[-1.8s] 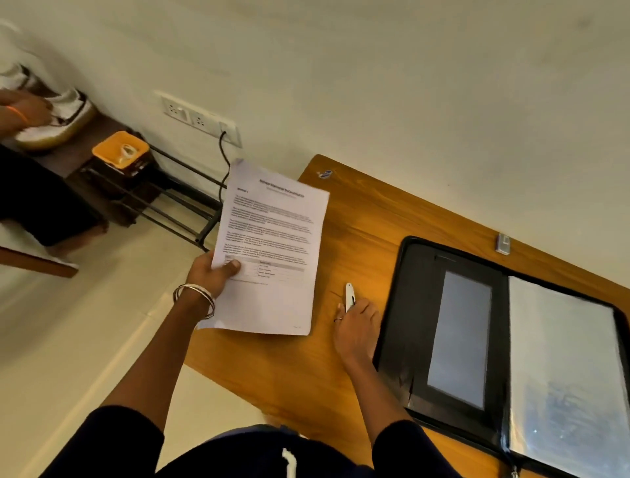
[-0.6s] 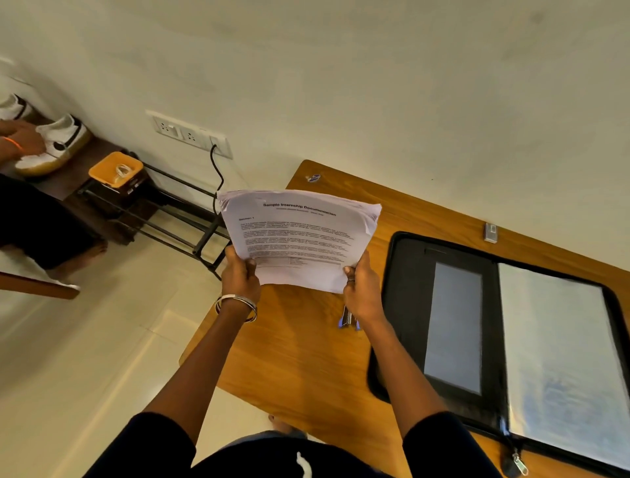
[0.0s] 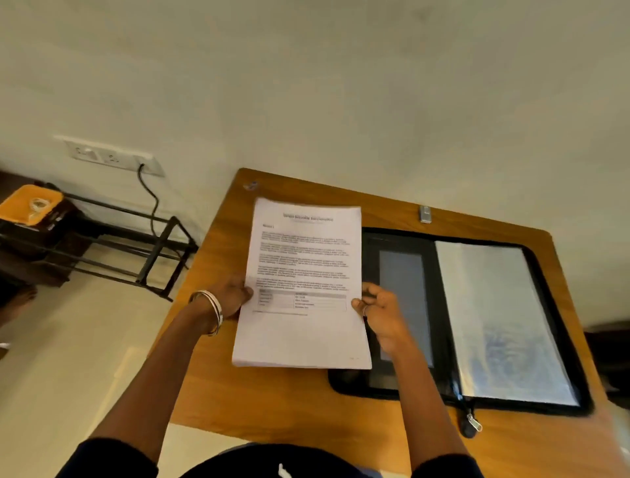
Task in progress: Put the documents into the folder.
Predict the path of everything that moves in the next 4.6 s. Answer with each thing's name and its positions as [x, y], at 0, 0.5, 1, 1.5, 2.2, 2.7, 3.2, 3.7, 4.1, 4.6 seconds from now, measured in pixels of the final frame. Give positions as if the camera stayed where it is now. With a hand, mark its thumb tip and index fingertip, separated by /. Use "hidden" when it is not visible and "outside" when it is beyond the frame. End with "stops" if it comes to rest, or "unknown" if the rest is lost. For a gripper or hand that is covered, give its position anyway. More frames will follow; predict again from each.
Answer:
stack of printed documents: [304, 284] [336, 323] [298, 322] [292, 310] [327, 295] [339, 296] [328, 300] [336, 296] [351, 304] [367, 316]
left hand: [250, 290]/[259, 287] [304, 293]/[312, 302] [276, 321]/[277, 316] [269, 307]/[270, 302] [307, 281]/[301, 272] [318, 289]/[309, 277] [309, 296]/[306, 287] [319, 289]/[316, 282] [344, 302]/[340, 294] [369, 308]/[366, 301]
right hand: [353, 301]/[349, 290] [382, 337]/[378, 328] [340, 329]/[339, 322] [371, 308]/[388, 293] [391, 311]/[390, 289] [386, 303]/[392, 267] [375, 281]/[375, 252] [379, 290]/[381, 264] [382, 296]/[381, 260] [383, 297]/[384, 257]

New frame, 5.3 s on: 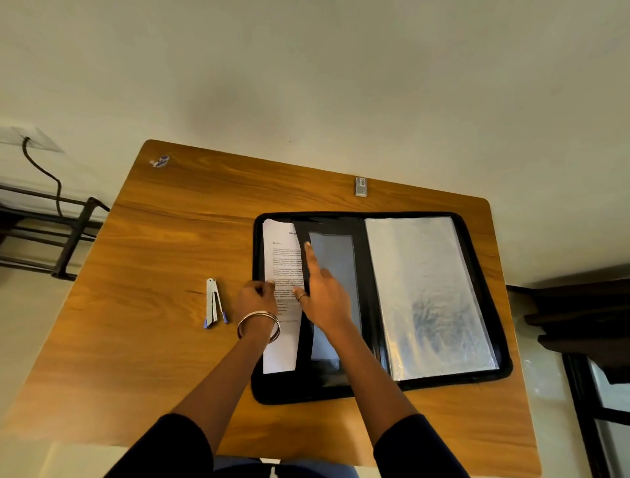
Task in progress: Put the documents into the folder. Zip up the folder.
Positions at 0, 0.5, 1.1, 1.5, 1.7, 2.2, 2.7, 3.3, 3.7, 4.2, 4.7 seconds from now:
stack of printed documents: [283, 294] [286, 299] [280, 294] [284, 292] [329, 258] hidden hidden hidden hidden hidden hidden
black zippered folder: [376, 299] [371, 304] [368, 303] [382, 309] [406, 310] [437, 311] [428, 312] [430, 324] [428, 327] [432, 329] [433, 323]
left hand: [268, 282]/[264, 288] [275, 297]/[268, 296] [279, 300]/[262, 305] [271, 287]/[273, 294] [319, 231]/[310, 232] [407, 359]/[421, 323] [376, 362]/[385, 331] [333, 392]/[335, 385] [336, 398]/[335, 381] [344, 394]/[338, 379] [349, 392]/[338, 367]
right hand: [295, 291]/[311, 254] [305, 292]/[310, 294] [298, 329]/[326, 302] [293, 326]/[329, 297] [362, 276]/[348, 291] [482, 331]/[480, 322] [461, 351]/[482, 337] [334, 425]/[352, 403] [343, 409]/[349, 396] [350, 409]/[350, 406] [370, 403]/[372, 405]

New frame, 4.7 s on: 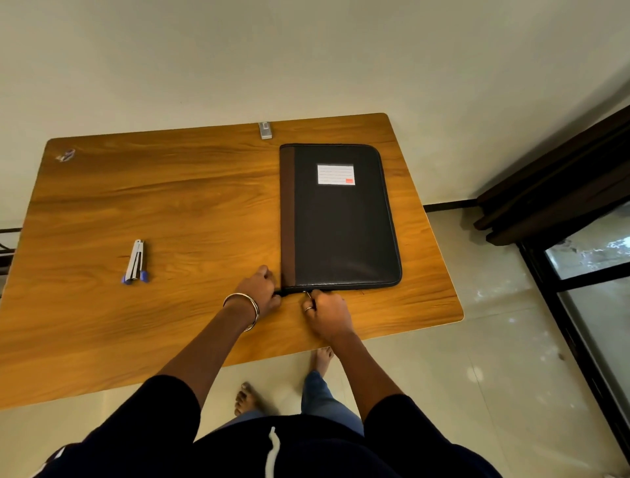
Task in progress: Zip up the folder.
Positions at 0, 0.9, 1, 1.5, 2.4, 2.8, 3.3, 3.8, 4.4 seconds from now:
left hand: [282, 295]/[272, 281] [332, 289]/[339, 255] [331, 284]/[346, 256] [334, 282]/[366, 263] [410, 237]/[385, 225] [404, 234]/[393, 236] [402, 226]/[395, 235] [385, 151]/[373, 156] [372, 146]/[367, 151]
right hand: [304, 299]/[310, 304] [359, 295]/[365, 293] [361, 294]/[365, 290] [407, 278]/[409, 266] [399, 221]/[398, 221] [402, 209]/[401, 202] [387, 159]/[382, 154] [391, 164]/[391, 151] [371, 160]/[380, 171]

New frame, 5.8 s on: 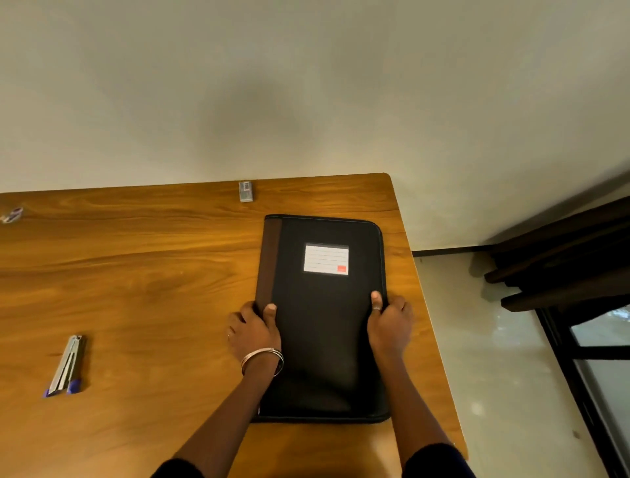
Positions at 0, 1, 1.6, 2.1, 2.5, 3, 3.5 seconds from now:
black zippered folder: [322, 313] [355, 255] [362, 251] stops
white and blue stapler: [66, 366] [66, 366] [66, 366] [83, 357] [136, 340] [279, 228] [267, 195]
left hand: [272, 308]/[253, 311] [319, 262]/[296, 247] [251, 323]/[256, 316] outside [27, 384]/[40, 376] [172, 295]/[184, 286] [185, 286]/[194, 274]
right hand: [376, 294]/[386, 303] [383, 243]/[414, 241] [338, 260]/[347, 236] [45, 377]/[98, 347] [125, 353]/[149, 344] [264, 232]/[282, 233] [254, 203]/[278, 194]

